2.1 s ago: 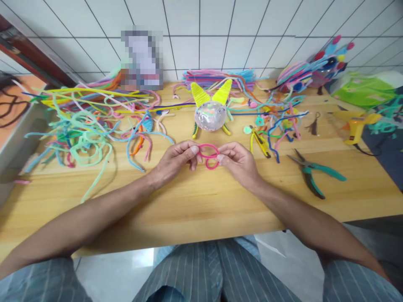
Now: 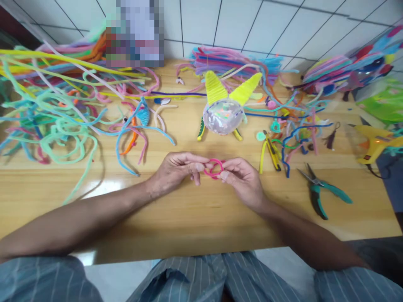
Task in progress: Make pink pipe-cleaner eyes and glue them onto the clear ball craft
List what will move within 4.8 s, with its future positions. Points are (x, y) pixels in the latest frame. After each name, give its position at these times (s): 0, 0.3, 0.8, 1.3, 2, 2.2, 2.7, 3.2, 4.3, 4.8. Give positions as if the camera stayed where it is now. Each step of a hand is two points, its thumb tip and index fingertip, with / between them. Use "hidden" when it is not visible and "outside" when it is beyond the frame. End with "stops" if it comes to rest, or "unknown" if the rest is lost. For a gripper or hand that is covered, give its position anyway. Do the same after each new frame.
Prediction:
pink pipe-cleaner loop: (213, 167) (213, 165) (214, 165) (215, 166) (216, 166) (215, 165) (230, 148) (251, 123) (233, 118) (230, 118)
left hand: (207, 167)/(208, 162) (205, 166)/(208, 154) (206, 169)/(214, 155) (207, 169)/(214, 157) (207, 171)/(213, 159) (207, 170)/(212, 159) (194, 150)/(195, 140) (229, 135)/(214, 88) (231, 121)/(224, 93) (228, 117)/(223, 90)
right hand: (219, 173)/(220, 169) (220, 173)/(220, 168) (223, 171)/(222, 167) (223, 171)/(222, 168) (222, 171)/(221, 166) (220, 172)/(220, 166) (239, 154)/(239, 151) (262, 128)/(261, 125) (239, 117)/(242, 117) (237, 118)/(237, 118)

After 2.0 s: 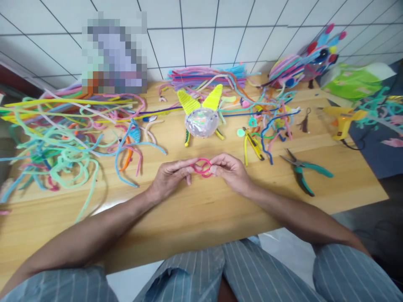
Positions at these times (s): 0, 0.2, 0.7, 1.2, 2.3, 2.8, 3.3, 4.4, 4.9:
pink pipe-cleaner loop: (202, 165) (202, 165) (211, 147) (225, 123) (212, 122) (209, 122) (207, 124) stops
left hand: (194, 170)/(198, 159) (194, 169)/(198, 159) (180, 155)/(181, 146) (209, 136)/(191, 101) (207, 125)/(200, 103) (205, 123)/(198, 101) (203, 125)/(197, 98) (199, 125)/(195, 103) (198, 125)/(193, 102)
right hand: (208, 168)/(209, 165) (207, 169)/(208, 165) (219, 151)/(220, 149) (233, 126)/(234, 123) (216, 120)/(220, 120) (215, 122)/(216, 121) (217, 125)/(216, 125) stops

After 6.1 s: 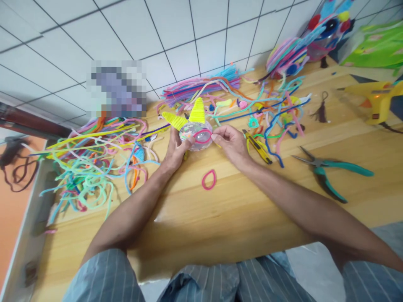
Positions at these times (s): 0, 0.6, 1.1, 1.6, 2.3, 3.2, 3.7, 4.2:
pink pipe-cleaner loop: (202, 136) (204, 137) (202, 137) (202, 136) (204, 137) (209, 136) stops
left hand: (192, 140)/(186, 118) (194, 140)/(187, 117) (192, 142)/(187, 119) (192, 141)/(187, 120) (194, 141)/(186, 117) (198, 140)/(190, 121) (203, 140)/(191, 126) (204, 141)/(193, 126)
right hand: (210, 136)/(212, 136) (210, 136)/(213, 136) (209, 136)/(213, 136) (209, 135)/(212, 135) (210, 136)/(213, 136) (211, 136)/(218, 134) stops

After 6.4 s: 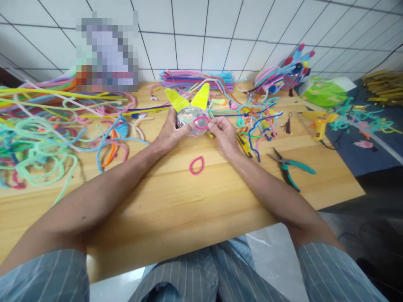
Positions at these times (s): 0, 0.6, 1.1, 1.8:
pink pipe-cleaner loop: (201, 122) (201, 123) (197, 124) (189, 122)

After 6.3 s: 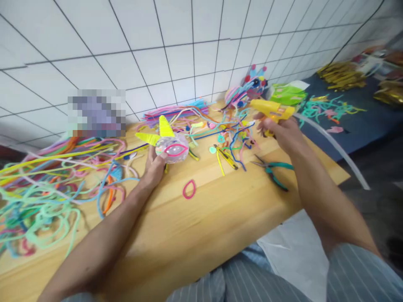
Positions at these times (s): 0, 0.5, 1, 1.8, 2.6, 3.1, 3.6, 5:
pink pipe-cleaner loop: (175, 150) (165, 146) (166, 148) (167, 152) stops
yellow hot glue gun: (273, 111) (211, 142) (207, 146) (208, 149) (211, 151) stops
left hand: (168, 152)/(164, 141) (160, 146)/(163, 136) (159, 146)/(163, 138) (161, 150)/(162, 139) stops
right hand: (260, 118)/(257, 120) (207, 153)/(203, 153) (203, 154)/(200, 154) (204, 156)/(211, 158) (206, 158)/(209, 158) (205, 159)/(207, 158) (204, 160)/(206, 159) (205, 160)/(210, 160)

